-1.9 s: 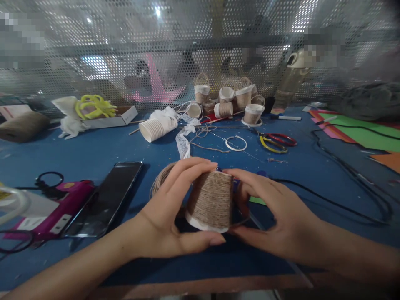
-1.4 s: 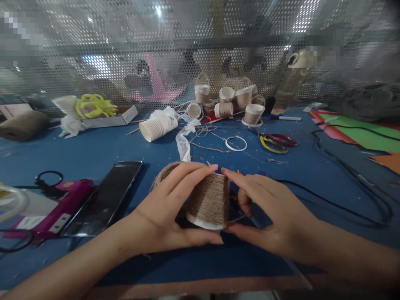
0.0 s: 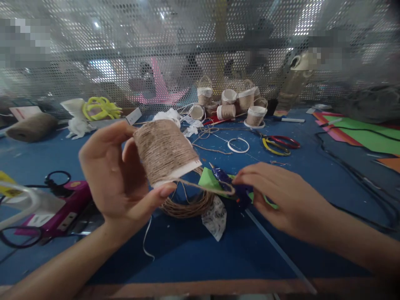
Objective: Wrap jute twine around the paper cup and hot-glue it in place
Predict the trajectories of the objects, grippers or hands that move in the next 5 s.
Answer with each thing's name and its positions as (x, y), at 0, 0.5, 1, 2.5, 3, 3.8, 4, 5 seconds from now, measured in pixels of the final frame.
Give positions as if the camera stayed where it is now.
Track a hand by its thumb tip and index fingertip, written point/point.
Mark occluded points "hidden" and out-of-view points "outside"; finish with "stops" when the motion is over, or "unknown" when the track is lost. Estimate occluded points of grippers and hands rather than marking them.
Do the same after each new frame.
twine-wrapped paper cup: (166, 152) (188, 171) (190, 173) (187, 175) (193, 179) (185, 176) (184, 176) (188, 184)
blue hot glue gun: (234, 187) (237, 188) (272, 158) (295, 209) (292, 222) (295, 207) (283, 201) (246, 185)
left hand: (181, 190)/(133, 128) (199, 199)/(176, 146) (200, 206)/(182, 151) (199, 207)/(181, 149) (203, 208)/(190, 157) (196, 211)/(174, 151) (194, 210)/(172, 149) (197, 224)/(183, 159)
right hand: (255, 194)/(235, 187) (259, 190)/(243, 181) (251, 171)/(260, 179) (269, 201)/(289, 204) (262, 200)/(287, 208) (270, 199)/(291, 203) unknown

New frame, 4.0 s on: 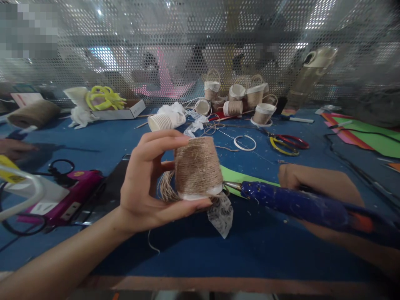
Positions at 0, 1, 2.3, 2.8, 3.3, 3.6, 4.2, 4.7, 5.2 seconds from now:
twine-wrapped paper cup: (198, 169) (201, 178) (216, 207) (219, 219) (220, 222) (215, 216) (218, 218) stops
blue hot glue gun: (295, 201) (253, 183) (250, 195) stops
left hand: (206, 205)/(187, 139) (209, 220)/(198, 151) (225, 256)/(228, 192) (229, 267)/(226, 193) (237, 285)/(233, 199) (232, 275)/(230, 191) (229, 267)/(232, 206) stops

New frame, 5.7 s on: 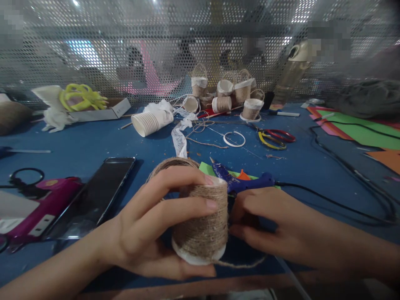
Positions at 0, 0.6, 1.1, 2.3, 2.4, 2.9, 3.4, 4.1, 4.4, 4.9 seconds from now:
left hand: (210, 270)/(210, 207) (213, 274)/(213, 211) (211, 263)/(211, 215) (210, 259)/(212, 214) (210, 254)/(213, 214) (209, 256)/(211, 215) stops
right hand: (231, 228)/(241, 238) (232, 232)/(235, 242) (233, 240)/(229, 246) stops

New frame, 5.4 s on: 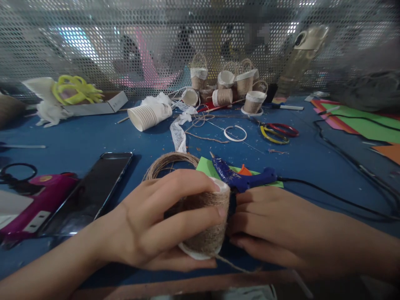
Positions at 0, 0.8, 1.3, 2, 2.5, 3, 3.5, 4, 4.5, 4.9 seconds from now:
twine-wrapped paper cup: (205, 219) (207, 220) (207, 220) (206, 219) (206, 219) (206, 218) (205, 218) (201, 213) (193, 201) (191, 195)
left hand: (206, 249)/(209, 209) (205, 246)/(213, 217) unknown
right hand: (233, 240)/(232, 243) (233, 241)/(229, 240) (232, 242)/(228, 241) (234, 243)/(229, 240) (233, 244)/(228, 242) (233, 244)/(229, 243) (233, 240)/(233, 243) (242, 217)/(261, 229) (260, 190)/(236, 179) (257, 189)/(246, 177)

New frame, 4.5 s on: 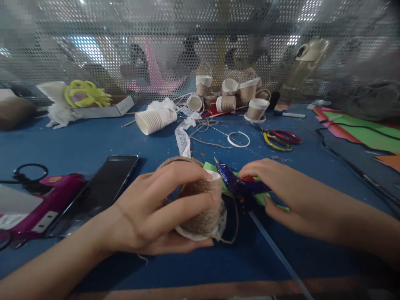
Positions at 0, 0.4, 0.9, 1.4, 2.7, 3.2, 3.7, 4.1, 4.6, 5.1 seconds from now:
twine-wrapped paper cup: (200, 206) (199, 200) (197, 190) (194, 184) (192, 187) (193, 188) (192, 186) (190, 184) stops
blue hot glue gun: (242, 187) (245, 187) (260, 163) hidden (294, 212) (293, 213) (294, 214) (293, 210) (285, 209) (285, 210)
left hand: (206, 234)/(210, 198) (205, 223)/(210, 190) (202, 216)/(212, 179) (207, 212)/(205, 165) (209, 214)/(206, 167) (209, 212)/(204, 168) (209, 213)/(203, 168) (207, 213)/(203, 166) (204, 207)/(204, 169) (203, 205)/(205, 173)
right hand: (265, 197)/(241, 185) (261, 196)/(250, 183) (253, 176)/(253, 164) unknown

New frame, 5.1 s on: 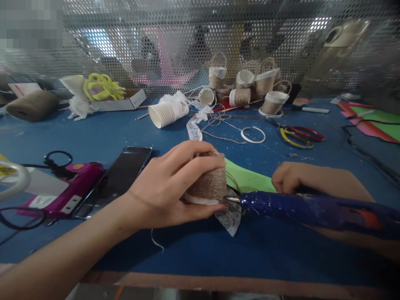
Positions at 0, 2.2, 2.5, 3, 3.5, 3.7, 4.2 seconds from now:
blue hot glue gun: (311, 210) (303, 219) (303, 221) (304, 226) stops
left hand: (220, 199)/(225, 166) (220, 201)/(222, 174) stops
right hand: (281, 208)/(291, 202) (273, 195)/(278, 206) (276, 194)/(276, 205) (278, 204)/(277, 209) (279, 199)/(277, 209) (279, 203)/(276, 209) (279, 198)/(277, 207)

